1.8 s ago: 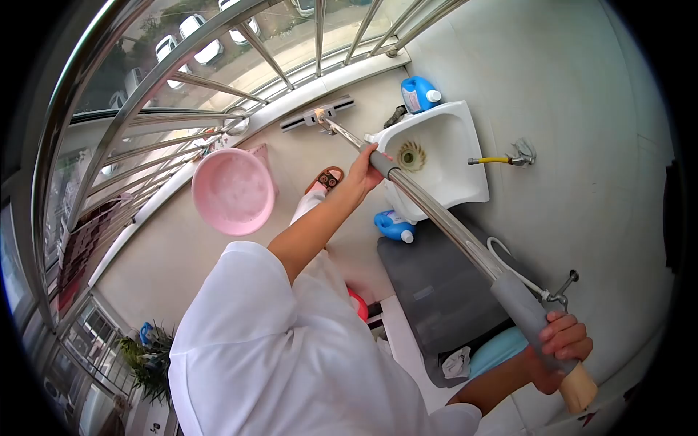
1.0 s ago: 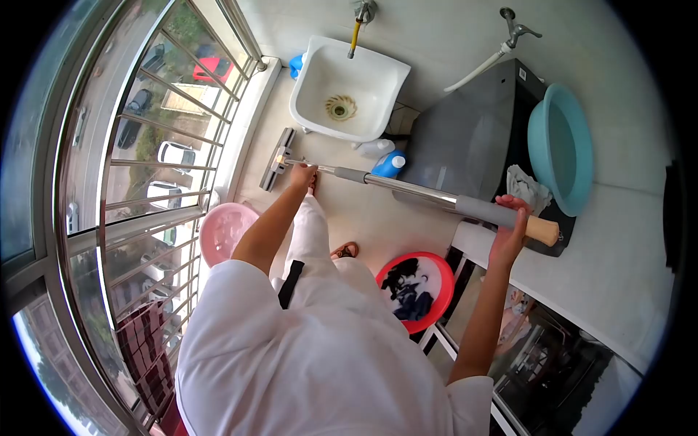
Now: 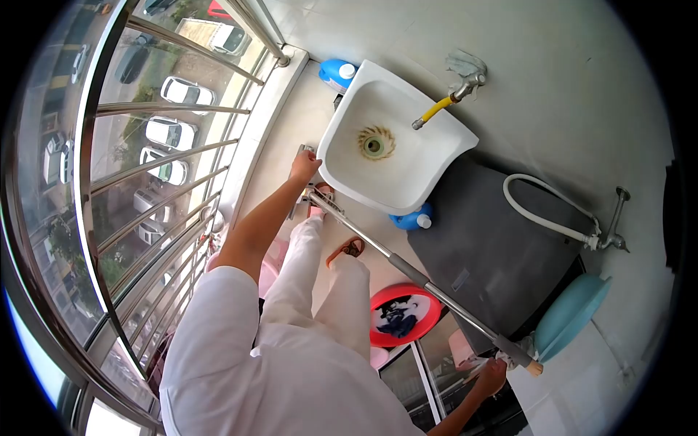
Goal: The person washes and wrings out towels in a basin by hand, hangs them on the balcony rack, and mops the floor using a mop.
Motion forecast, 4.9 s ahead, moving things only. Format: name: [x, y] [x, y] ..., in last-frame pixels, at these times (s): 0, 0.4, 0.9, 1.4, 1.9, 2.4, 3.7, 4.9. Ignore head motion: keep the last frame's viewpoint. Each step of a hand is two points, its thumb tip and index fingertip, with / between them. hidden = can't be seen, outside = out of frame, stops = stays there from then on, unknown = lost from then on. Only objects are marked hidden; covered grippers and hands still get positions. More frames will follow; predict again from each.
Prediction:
white mop sink: [393, 138] [389, 136] [397, 143] [395, 144] [391, 126] [389, 123] [382, 123] [383, 130]
left hand: [320, 161]/[313, 158] [331, 141]/[318, 124] [336, 130]/[331, 121] [336, 130]/[330, 122] [333, 112]/[328, 104] [331, 110]/[326, 102] [320, 135]/[313, 125] [399, 253]/[398, 257]
right hand: [493, 357]/[501, 358] [441, 188]/[449, 187] [436, 155]/[440, 155] [437, 155]/[441, 156] [436, 140]/[440, 141] [436, 141]/[444, 142] [414, 171]/[419, 170] [483, 326]/[481, 314]

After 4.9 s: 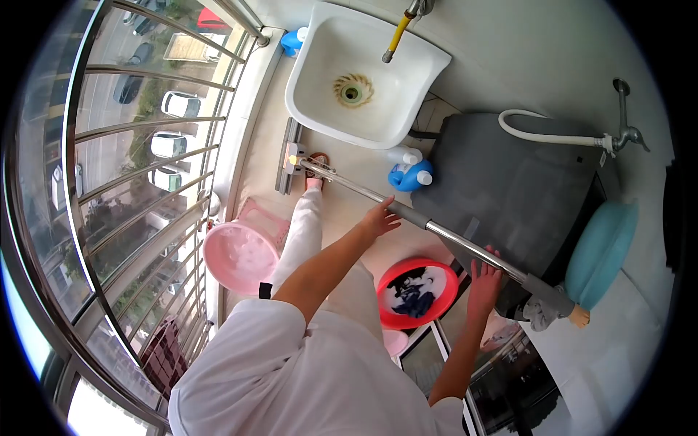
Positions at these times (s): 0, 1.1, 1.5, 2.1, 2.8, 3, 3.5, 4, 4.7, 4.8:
sponge mop with steel handle: [420, 220] [416, 286] [413, 285] [458, 298] [452, 278] [444, 292] [458, 288] [473, 259] [456, 285] [448, 293]
left hand: [392, 196]/[393, 204] [387, 236]/[382, 235] [387, 234]/[381, 234] [440, 245]/[436, 244] [431, 229]/[427, 231] [420, 242]/[415, 242] [440, 243]/[435, 243] [450, 216]/[445, 216] [439, 237]/[435, 238] [433, 248]/[429, 247]
right hand: [502, 266]/[498, 252] [494, 388]/[494, 377] [488, 382]/[486, 375] [516, 423]/[517, 415] [544, 402]/[542, 395] [535, 415]/[535, 406] [532, 395]/[530, 395] [560, 364]/[556, 364] [516, 395]/[511, 394] [505, 403]/[499, 403]

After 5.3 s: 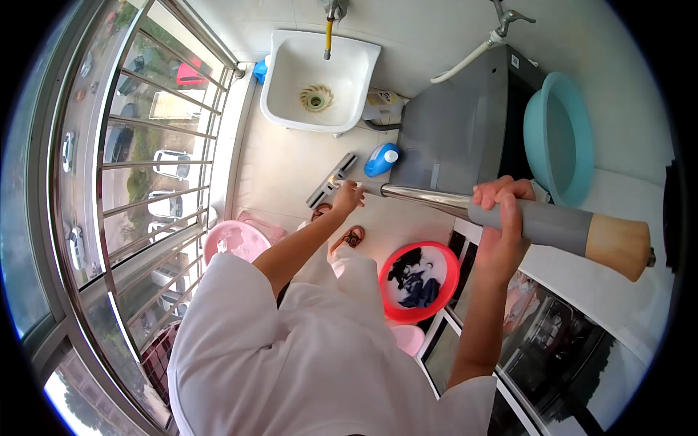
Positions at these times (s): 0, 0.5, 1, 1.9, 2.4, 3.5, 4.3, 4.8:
sponge mop with steel handle: [420, 196] [222, 165] [240, 156] [204, 192] [208, 185] [254, 150] [313, 168] [287, 169]
left hand: [366, 191]/[359, 188] [245, 150]/[245, 157] [211, 152]/[211, 160] [160, 174]/[166, 182] [169, 168]/[173, 179] [228, 142]/[228, 151] [322, 182]/[313, 184] [310, 191]/[302, 190]
right hand: [502, 195]/[506, 197] [301, 152]/[299, 136] [377, 140]/[376, 142] [381, 111]/[382, 113] [393, 108]/[396, 108] [392, 135]/[398, 138] [485, 215]/[490, 198] [418, 299]/[418, 293]

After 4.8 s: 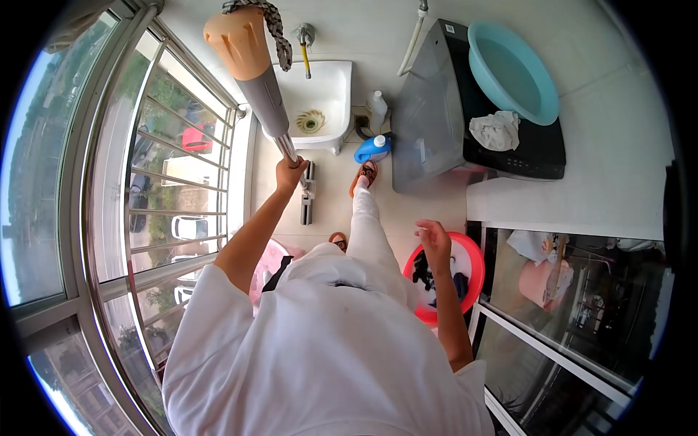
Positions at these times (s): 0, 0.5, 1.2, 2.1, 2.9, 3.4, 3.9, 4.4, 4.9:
sponge mop with steel handle: [286, 147] [394, 199] [393, 221] [436, 225] [437, 271] [456, 302] [510, 283] [522, 283] [525, 275]
left hand: [306, 162]/[301, 164] [361, 202]/[361, 193] [376, 204]/[375, 210] [415, 201]/[410, 203] [413, 241]/[409, 244] [427, 267]/[426, 270] [491, 261]/[487, 263] [504, 271]/[501, 274] [510, 262]/[507, 265]
right hand: [423, 231]/[421, 225] [473, 229]/[498, 153] [485, 309]/[489, 295] [500, 308]/[503, 303] [498, 372]/[499, 366] [514, 379]/[516, 376] [557, 353]/[555, 353] [582, 347]/[578, 351] [582, 335]/[579, 339]

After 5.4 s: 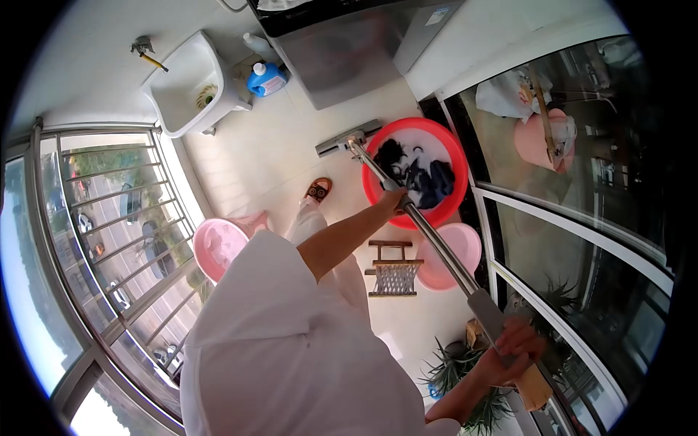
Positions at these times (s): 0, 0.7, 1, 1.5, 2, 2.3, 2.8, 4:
sponge mop with steel handle: [412, 213] [347, 250] [322, 311] [267, 313] [237, 265] [295, 320] [365, 385] [200, 281]
left hand: [408, 186]/[406, 190] [359, 195]/[357, 199] [348, 263]/[347, 267] [299, 262]/[300, 264] [238, 210]/[241, 217] [295, 259]/[296, 264] [376, 338]/[376, 338] [222, 230]/[229, 229]
right hand: [523, 347]/[519, 349] [355, 411]/[368, 397] outside outside [252, 364]/[254, 361] [322, 418]/[327, 417] outside [210, 400]/[207, 391]

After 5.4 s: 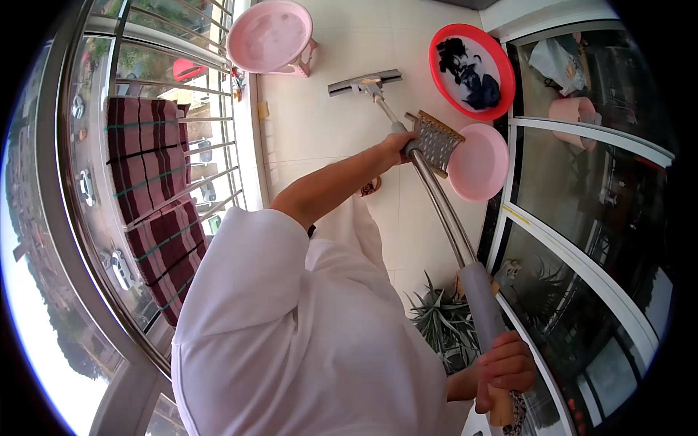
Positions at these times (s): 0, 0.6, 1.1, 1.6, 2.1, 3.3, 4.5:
sponge mop with steel handle: [421, 169] [380, 208] [358, 195] [405, 287] [426, 349] [382, 349] [398, 361]
left hand: [418, 137]/[412, 141] [380, 176]/[377, 182] [347, 145]/[345, 148] [393, 230]/[389, 234] [426, 308]/[423, 307] [395, 302]/[392, 301] [407, 318]/[405, 318]
right hand: [473, 405]/[496, 379] [418, 405]/[431, 389] [401, 373]/[416, 359] [436, 402]/[443, 392] outside outside outside

